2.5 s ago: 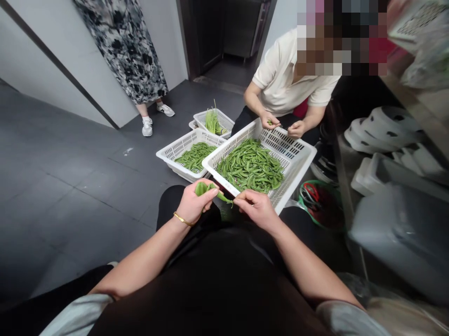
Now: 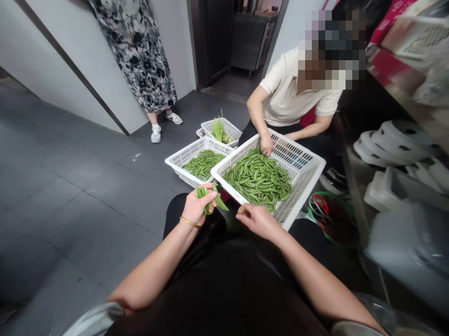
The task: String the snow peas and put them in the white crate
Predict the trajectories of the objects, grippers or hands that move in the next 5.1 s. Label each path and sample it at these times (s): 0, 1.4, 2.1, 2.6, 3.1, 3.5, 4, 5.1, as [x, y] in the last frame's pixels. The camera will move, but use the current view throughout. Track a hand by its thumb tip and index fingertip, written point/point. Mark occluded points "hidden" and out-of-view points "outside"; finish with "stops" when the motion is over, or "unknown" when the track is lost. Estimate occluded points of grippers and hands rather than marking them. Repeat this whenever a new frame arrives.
handful of snow peas: [206, 197] [212, 205] [216, 224] [191, 196] [199, 206] [208, 216] [215, 207] [210, 223]
left hand: [219, 193]/[214, 187] [222, 203]/[220, 200] [229, 235]/[225, 230] [196, 185]/[194, 189] [209, 196]/[208, 192] [218, 203]/[214, 205] [229, 206]/[228, 201] [222, 223]/[225, 221]
right hand: [237, 219]/[239, 218] [237, 215]/[234, 220] [228, 226]/[234, 227] [242, 217]/[239, 217] unknown

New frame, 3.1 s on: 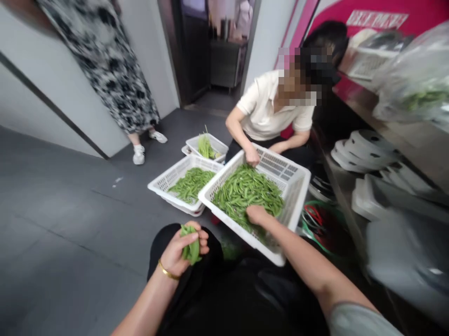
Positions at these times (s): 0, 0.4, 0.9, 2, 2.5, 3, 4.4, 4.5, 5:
handful of snow peas: [190, 245] [201, 260] [208, 244] [204, 265] [206, 254] [194, 239] [209, 256] [203, 252] [206, 265]
left hand: [201, 230]/[199, 224] [211, 242]/[207, 243] [223, 242]/[222, 233] [218, 263]/[222, 259] [217, 245]/[219, 243] [205, 229]/[204, 230] [220, 245]/[219, 249] [214, 241]/[214, 242] [220, 266]/[221, 265]

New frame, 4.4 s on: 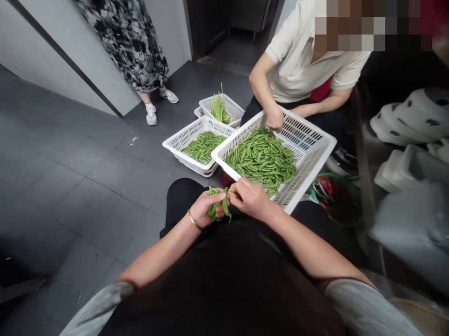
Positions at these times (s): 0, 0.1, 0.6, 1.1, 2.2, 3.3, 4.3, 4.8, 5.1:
handful of snow peas: [216, 203] [211, 199] [214, 208] [193, 183] [172, 177] [209, 198] [213, 207] [207, 204] [195, 196]
left hand: [227, 194]/[226, 199] [222, 190]/[222, 193] [226, 209]/[227, 210] [206, 180]/[203, 179] [181, 170]/[181, 171] [222, 192]/[220, 191] [226, 204]/[225, 202] [220, 195]/[218, 197] [211, 193]/[207, 191]
right hand: [235, 190]/[235, 195] [244, 186]/[244, 192] [227, 202]/[236, 210] [248, 185]/[245, 183] [243, 205]/[239, 201] [230, 207]/[227, 211] [234, 198]/[229, 195] [242, 196]/[240, 201] [244, 200]/[241, 188]

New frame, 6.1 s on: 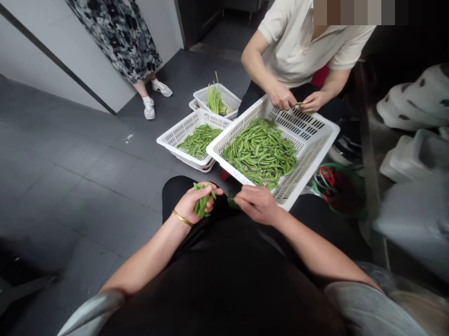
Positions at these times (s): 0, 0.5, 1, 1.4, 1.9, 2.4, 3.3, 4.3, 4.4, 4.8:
handful of snow peas: [203, 201] [187, 191] [193, 202] [191, 197] [189, 191] [194, 198] [205, 208] hidden hidden hidden
left hand: [213, 190]/[214, 190] [191, 179]/[193, 184] [205, 189]/[202, 188] [204, 179]/[198, 184] [200, 183]/[196, 187] [204, 190]/[199, 192] [215, 217]/[215, 211] [188, 129]/[185, 126] [197, 145]/[198, 143] [210, 180]/[211, 181]
right hand: [238, 199]/[239, 207] [242, 166]/[244, 167] [259, 159]/[258, 159] [243, 157]/[240, 158] [212, 196]/[200, 188] [211, 206]/[215, 212] [219, 209]/[226, 212] [255, 152]/[255, 156] [244, 156]/[244, 155] [257, 159]/[258, 161]

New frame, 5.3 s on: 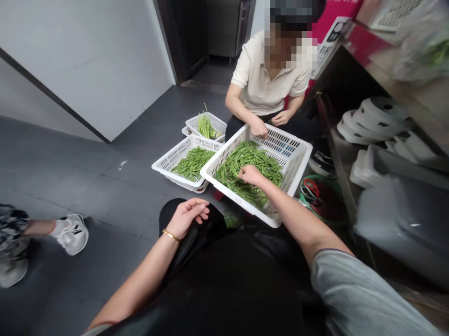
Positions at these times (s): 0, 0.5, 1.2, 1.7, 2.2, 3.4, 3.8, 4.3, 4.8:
small bunch of snow peas: hidden [216, 229] [202, 210] [217, 227] [182, 199] [208, 211] [210, 221] [200, 243] [189, 230]
left hand: [207, 205]/[210, 205] [217, 216]/[221, 218] [200, 207]/[203, 204] [224, 233]/[223, 236] [185, 196]/[187, 199] [213, 208]/[209, 211] [217, 221]/[214, 222] [209, 247]/[206, 252] [185, 230]/[183, 231]
right hand: [236, 177]/[239, 180] [224, 206]/[223, 205] [228, 212]/[225, 202] [216, 219]/[219, 225] [236, 195]/[233, 190] [222, 226]/[224, 221] [228, 224]/[231, 232] unknown

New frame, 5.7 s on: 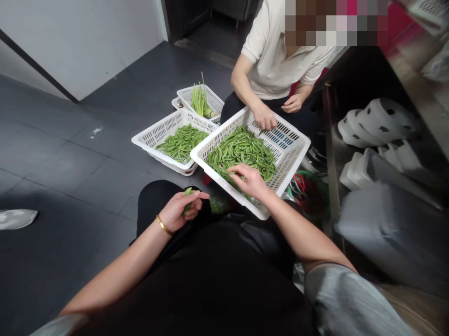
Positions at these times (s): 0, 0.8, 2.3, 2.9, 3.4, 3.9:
small bunch of snow peas: [187, 199] [196, 210] [166, 188] [164, 190] [199, 215] [195, 212]
left hand: [202, 194]/[208, 197] [205, 206]/[207, 205] [167, 177]/[170, 180] [180, 188]/[186, 180] [213, 209]/[212, 208] [203, 205]/[203, 207]
right hand: [230, 177]/[225, 175] [218, 223]/[216, 222] [214, 215]/[211, 215] [233, 170]/[231, 168] [222, 216]/[213, 213] [223, 207]/[222, 210]

